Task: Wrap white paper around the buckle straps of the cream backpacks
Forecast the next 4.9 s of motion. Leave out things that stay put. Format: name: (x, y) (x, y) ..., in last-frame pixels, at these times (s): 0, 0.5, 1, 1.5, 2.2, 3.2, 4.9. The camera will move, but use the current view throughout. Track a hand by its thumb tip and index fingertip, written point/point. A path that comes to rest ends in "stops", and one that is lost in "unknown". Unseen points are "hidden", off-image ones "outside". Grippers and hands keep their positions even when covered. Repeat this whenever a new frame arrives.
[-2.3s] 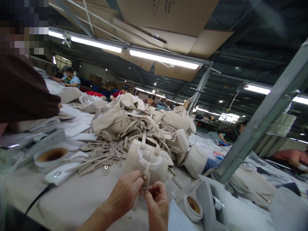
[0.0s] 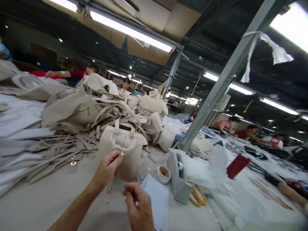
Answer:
white wrapping paper sheet: (156, 200) (156, 200) (156, 200) (156, 200) (141, 197) (157, 203) (135, 212)
left hand: (124, 155)/(121, 162) (123, 157)/(120, 163) (123, 159)/(122, 163) (123, 161)/(123, 163) (123, 161)/(125, 163) (147, 202)/(145, 205) (141, 197)/(139, 200)
right hand: (128, 194)/(124, 192) (161, 175)/(161, 177) (164, 168)/(163, 170) (148, 186)/(152, 186) (151, 201)/(151, 188) (155, 195)/(149, 193) unknown

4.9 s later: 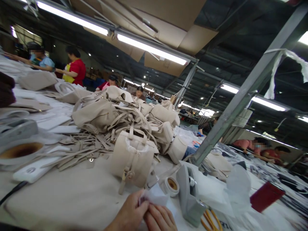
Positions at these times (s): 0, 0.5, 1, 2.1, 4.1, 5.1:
white wrapping paper sheet: (155, 199) (138, 206) hidden (121, 176) (122, 178) (122, 169)
left hand: (150, 202)/(148, 205) (136, 183)/(135, 183) (128, 178)/(125, 180) (126, 168)/(126, 174) (135, 167)/(130, 174) (129, 167)/(131, 167)

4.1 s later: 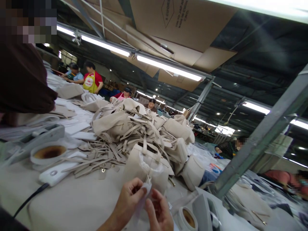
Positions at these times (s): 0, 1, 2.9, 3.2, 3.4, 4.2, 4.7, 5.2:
white wrapping paper sheet: (142, 202) (143, 190) (140, 198) (141, 193) (140, 197) (135, 196) (131, 206) (129, 209)
left hand: (150, 188)/(144, 195) (143, 186)/(144, 186) (148, 189)/(144, 187) (144, 193)/(146, 191) (142, 195)/(147, 192) (137, 193)/(141, 184) (138, 193)/(139, 195) (136, 191)/(129, 194)
right hand: (146, 201)/(150, 192) (144, 186)/(143, 184) outside outside (138, 198)/(137, 208) (140, 188)/(138, 198) (138, 192)/(137, 201) (135, 188)/(138, 183)

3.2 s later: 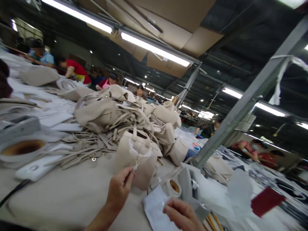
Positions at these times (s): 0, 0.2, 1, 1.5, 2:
white wrapping paper sheet: (132, 175) (130, 177) (126, 178) (123, 186) (121, 189)
left hand: (134, 173)/(137, 172) (133, 176)/(137, 172) (127, 175)/(131, 167) (129, 174)/(129, 176) (127, 173)/(120, 177)
right hand: (164, 211)/(163, 219) (128, 179)/(128, 187) (130, 171)/(129, 179) (129, 174)/(128, 182) (126, 171)/(129, 167)

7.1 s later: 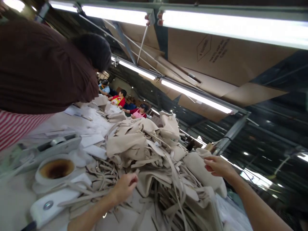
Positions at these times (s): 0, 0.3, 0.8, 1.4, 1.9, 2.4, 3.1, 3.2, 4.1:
cream backpack with gold clasp: (154, 182) (154, 182) (154, 182) (149, 198) outside (144, 222) (136, 197) (137, 201) outside
left hand: (134, 184)/(137, 185) (131, 206)/(132, 213) (131, 208)/(133, 214) (135, 182)/(129, 193) (139, 198)/(136, 201) outside/(154, 215) (123, 182)/(129, 174) (121, 187)/(130, 177) (137, 218)/(140, 219)
right hand: (203, 166)/(202, 167) (195, 205)/(195, 207) (161, 176)/(158, 184) (164, 197)/(166, 199) (172, 229)/outside (153, 228)/outside outside outside (195, 209)/(166, 216)

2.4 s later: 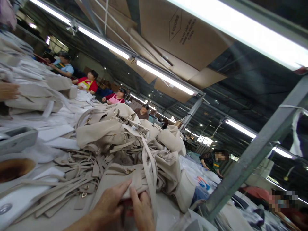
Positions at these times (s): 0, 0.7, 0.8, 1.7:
cream backpack with gold clasp: (123, 189) (114, 174) (115, 177) (104, 213)
left hand: (118, 207)/(132, 182) (99, 166)/(106, 158) (97, 170)/(106, 161) (115, 189)/(119, 189)
right hand: (131, 191)/(128, 199) (154, 207)/(149, 209) (147, 204)/(142, 209) (159, 168)/(139, 179)

